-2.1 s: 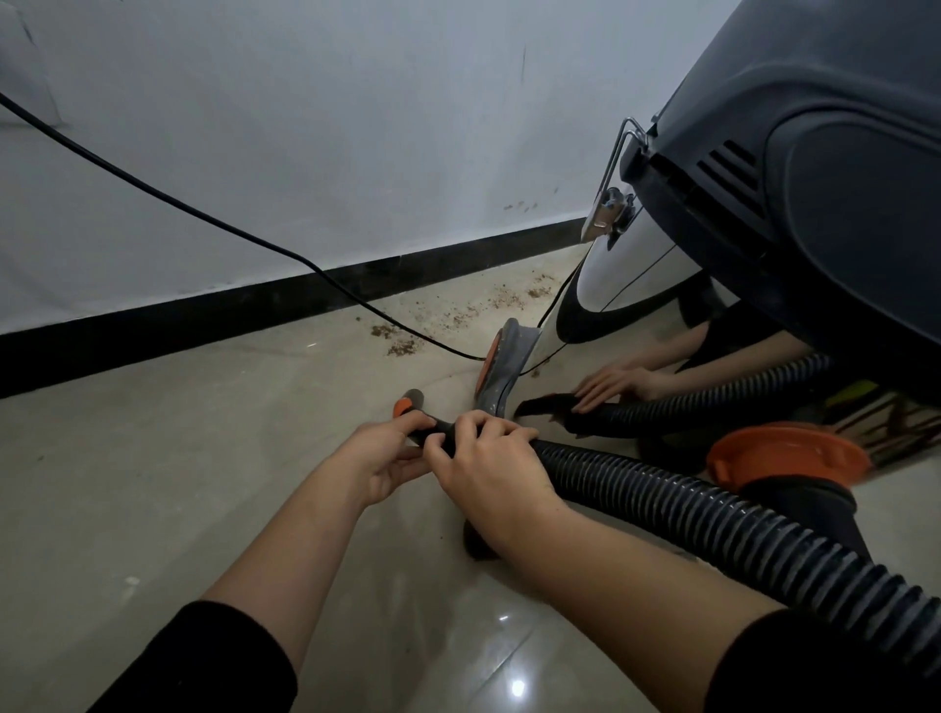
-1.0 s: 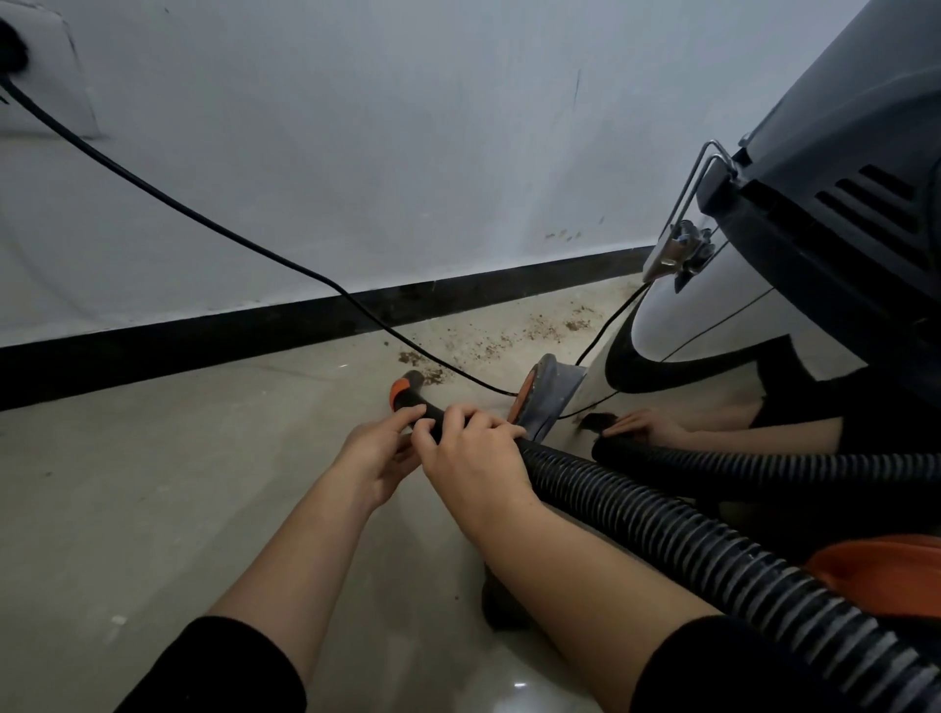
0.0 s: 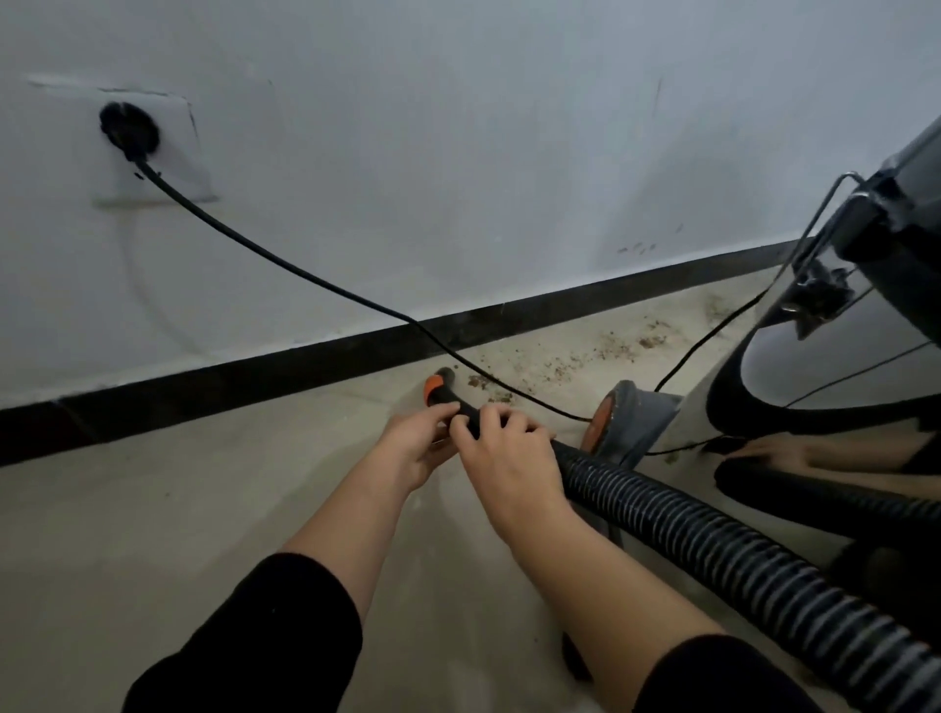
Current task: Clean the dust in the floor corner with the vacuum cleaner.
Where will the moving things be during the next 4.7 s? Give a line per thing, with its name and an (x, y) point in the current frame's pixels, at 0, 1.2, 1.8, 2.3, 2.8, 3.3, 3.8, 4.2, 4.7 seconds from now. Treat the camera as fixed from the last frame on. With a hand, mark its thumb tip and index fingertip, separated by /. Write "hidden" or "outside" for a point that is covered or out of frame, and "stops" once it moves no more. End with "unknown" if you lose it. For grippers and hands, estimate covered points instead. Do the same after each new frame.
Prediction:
black vacuum hose with orange-collared nozzle: (473, 420) (374, 439) (234, 511) (127, 589) (115, 536) (367, 463) (488, 450) (516, 459) (509, 444)
left hand: (462, 408)/(461, 415) (365, 433)/(362, 433) (225, 505)/(234, 497) (110, 586)/(143, 567) (107, 526)/(132, 511) (362, 454)/(365, 451) (477, 441)/(479, 439) (506, 449)/(505, 444) (499, 434)/(497, 430)
right hand: (498, 462)/(472, 407) (413, 484)/(364, 421) (293, 549)/(217, 494) (185, 626)/(95, 581) (174, 573)/(95, 520) (405, 510)/(361, 449) (527, 526)/(502, 463) (543, 502)/(519, 449) (532, 492)/(511, 436)

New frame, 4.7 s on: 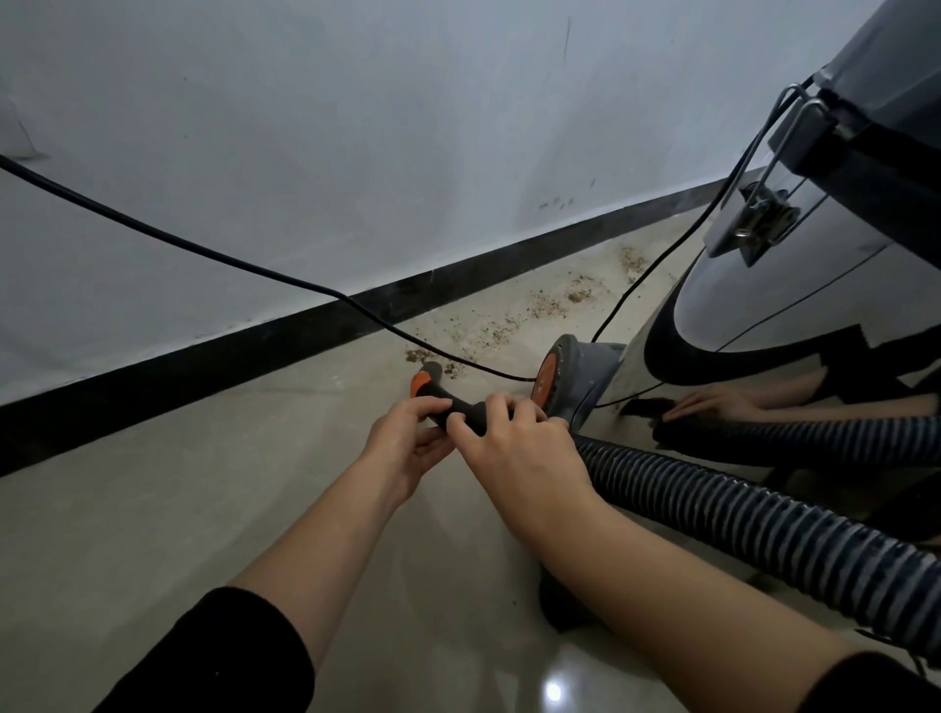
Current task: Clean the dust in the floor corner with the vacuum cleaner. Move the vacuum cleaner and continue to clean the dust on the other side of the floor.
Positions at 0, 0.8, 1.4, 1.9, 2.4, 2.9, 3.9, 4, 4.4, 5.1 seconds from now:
black vacuum hose with orange-collared nozzle: (466, 416) (480, 424) (454, 80) hidden outside outside hidden hidden hidden outside
grey canister vacuum cleaner with orange knobs: (823, 294) (823, 294) (823, 294) outside outside outside outside outside outside outside
left hand: (453, 407)/(450, 403) (473, 408)/(471, 413) (404, 42)/(382, 128) unknown

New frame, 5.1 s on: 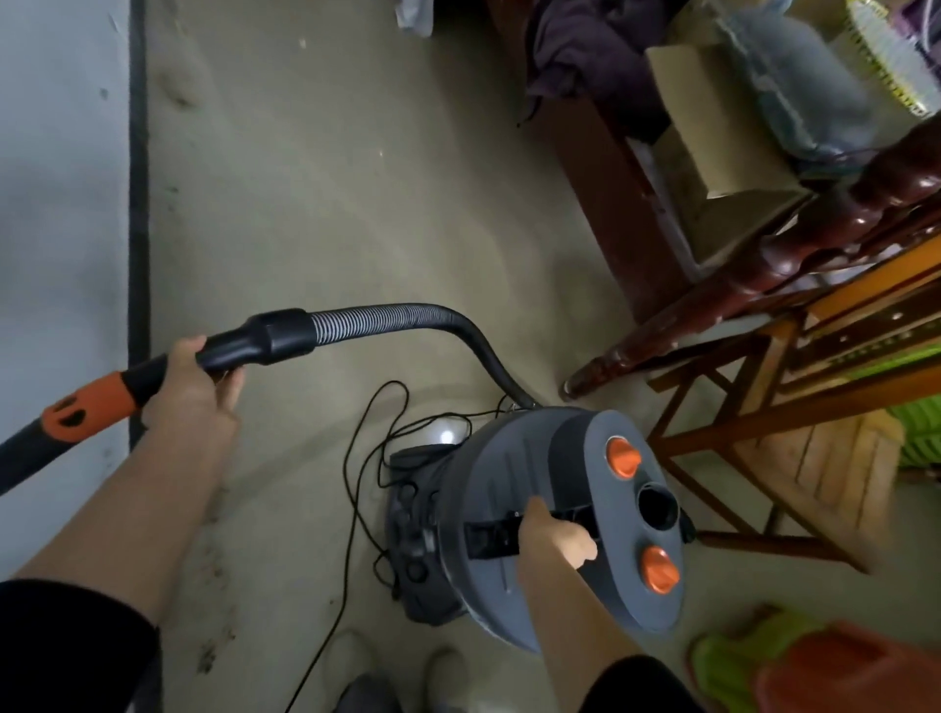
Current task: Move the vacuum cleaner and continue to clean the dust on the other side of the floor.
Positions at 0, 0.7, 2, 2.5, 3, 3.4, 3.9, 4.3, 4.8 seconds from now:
black vacuum hose with orange-collared nozzle: (235, 348) (263, 439) (200, 369) (177, 265) (209, 357) (225, 477) (243, 563) (252, 586) (254, 588)
grey canister vacuum cleaner with orange knobs: (537, 526) (596, 584) hidden hidden hidden hidden hidden hidden hidden
left hand: (201, 328)/(195, 348) (241, 428)/(240, 435) (168, 357)/(175, 374) (142, 250)/(157, 259) (185, 358)/(199, 362) (209, 486)/(220, 482) (229, 578)/(237, 573) (240, 600)/(245, 593) (243, 600)/(246, 592)
right hand: (545, 505)/(575, 547) (617, 616)/(652, 615) (243, 379)/(223, 325) (222, 266)/(193, 253) (241, 341)/(219, 342) (249, 457)/(228, 460) (265, 538)/(235, 552) (267, 554)/(227, 581) (267, 553)/(228, 583)

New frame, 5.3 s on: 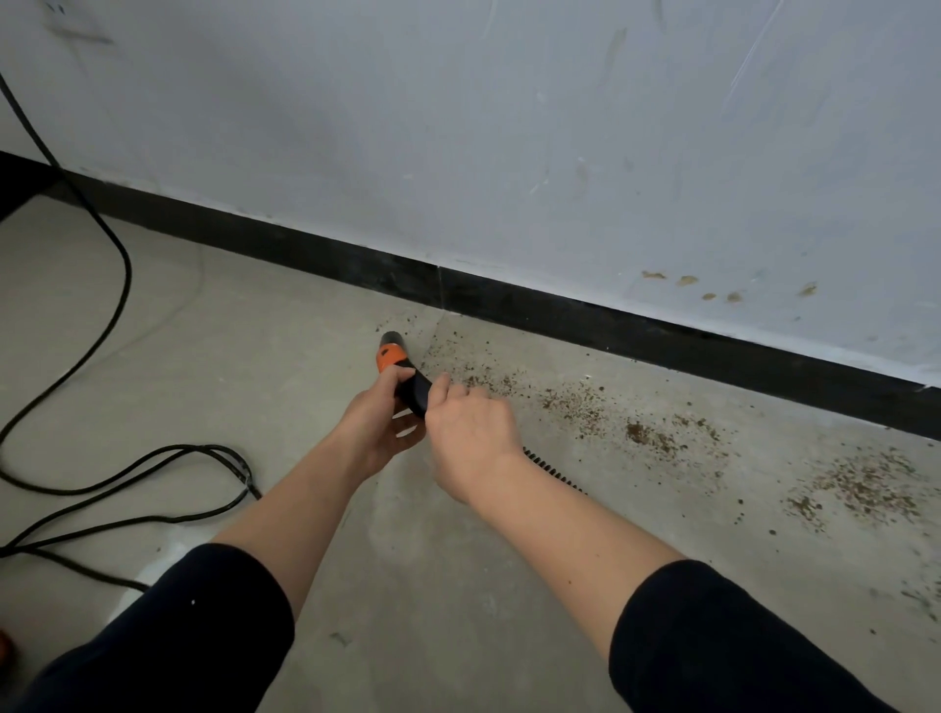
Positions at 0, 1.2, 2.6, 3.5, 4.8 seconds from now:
black vacuum hose with orange-collared nozzle: (416, 393) (455, 385) (409, 388) (433, 448) (411, 428)
left hand: (413, 373)/(427, 385) (453, 366)/(450, 378) (405, 374)/(414, 380) (432, 435)/(450, 439) (409, 411)/(419, 420)
right hand: (453, 429)/(448, 360) (507, 429)/(462, 360) (455, 433)/(407, 364) (485, 521)/(437, 434) (458, 500)/(413, 413)

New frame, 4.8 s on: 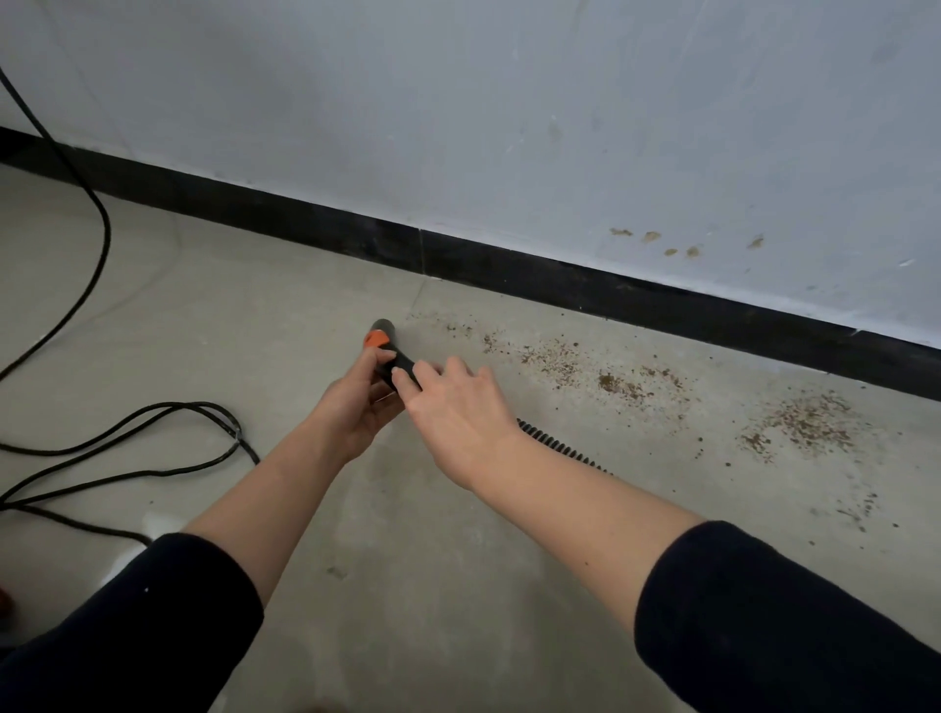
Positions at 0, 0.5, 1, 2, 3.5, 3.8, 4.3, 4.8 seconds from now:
black vacuum hose with orange-collared nozzle: (400, 369) (391, 352) (432, 350) (471, 361) (543, 410) (563, 424) (549, 399) (589, 423)
left hand: (397, 355)/(406, 364) (390, 341)/(399, 354) (430, 345)/(439, 361) (471, 354)/(470, 373) (541, 405)/(552, 426) (561, 417)/(566, 432) (547, 389)/(550, 407) (581, 414)/(571, 433)
right hand: (446, 431)/(402, 352) (428, 399)/(400, 339) (468, 404)/(448, 351) (507, 418)/(486, 363) (577, 473)/(553, 404) (604, 489)/(570, 420) (587, 461)/(567, 391) (627, 490)/(603, 415)

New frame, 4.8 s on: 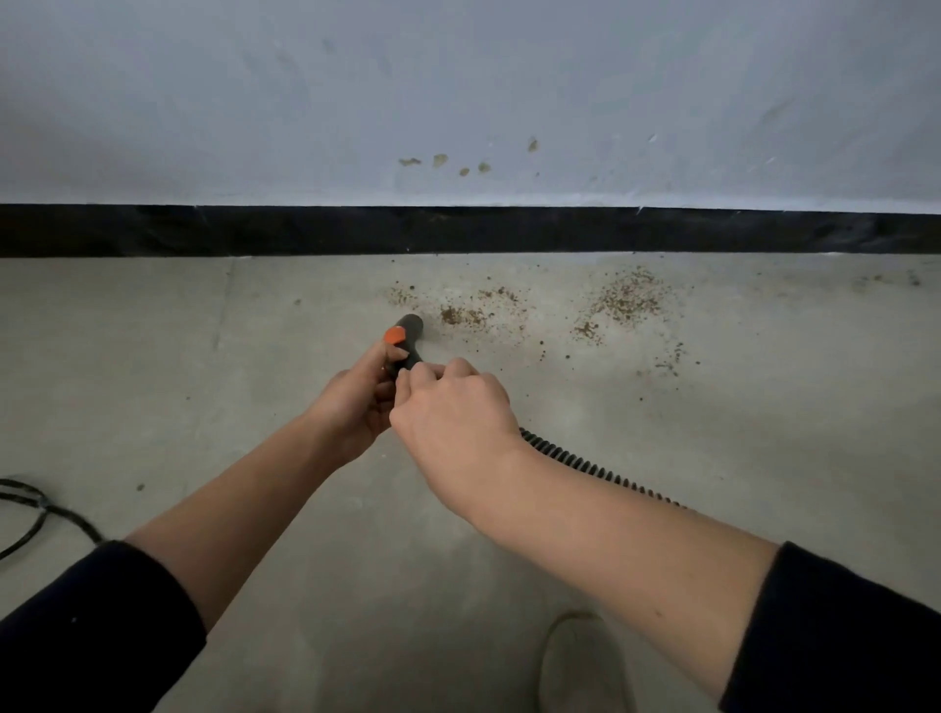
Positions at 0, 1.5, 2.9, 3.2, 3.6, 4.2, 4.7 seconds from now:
black vacuum hose with orange-collared nozzle: (407, 363) (531, 375) (394, 319) (427, 321) (466, 337) (534, 337) (517, 332)
left hand: (406, 355)/(398, 377) (533, 367)/(536, 382) (395, 306)/(405, 323) (428, 314)/(440, 328) (463, 333)/(466, 352) (534, 330)/(536, 351) (516, 326)/(520, 342)
right hand: (449, 414)/(414, 351) (586, 437)/(555, 378) (438, 365)/(407, 300) (470, 375)/(444, 310) (505, 389)/(473, 327) (578, 394)/(554, 336) (568, 386)/(543, 341)

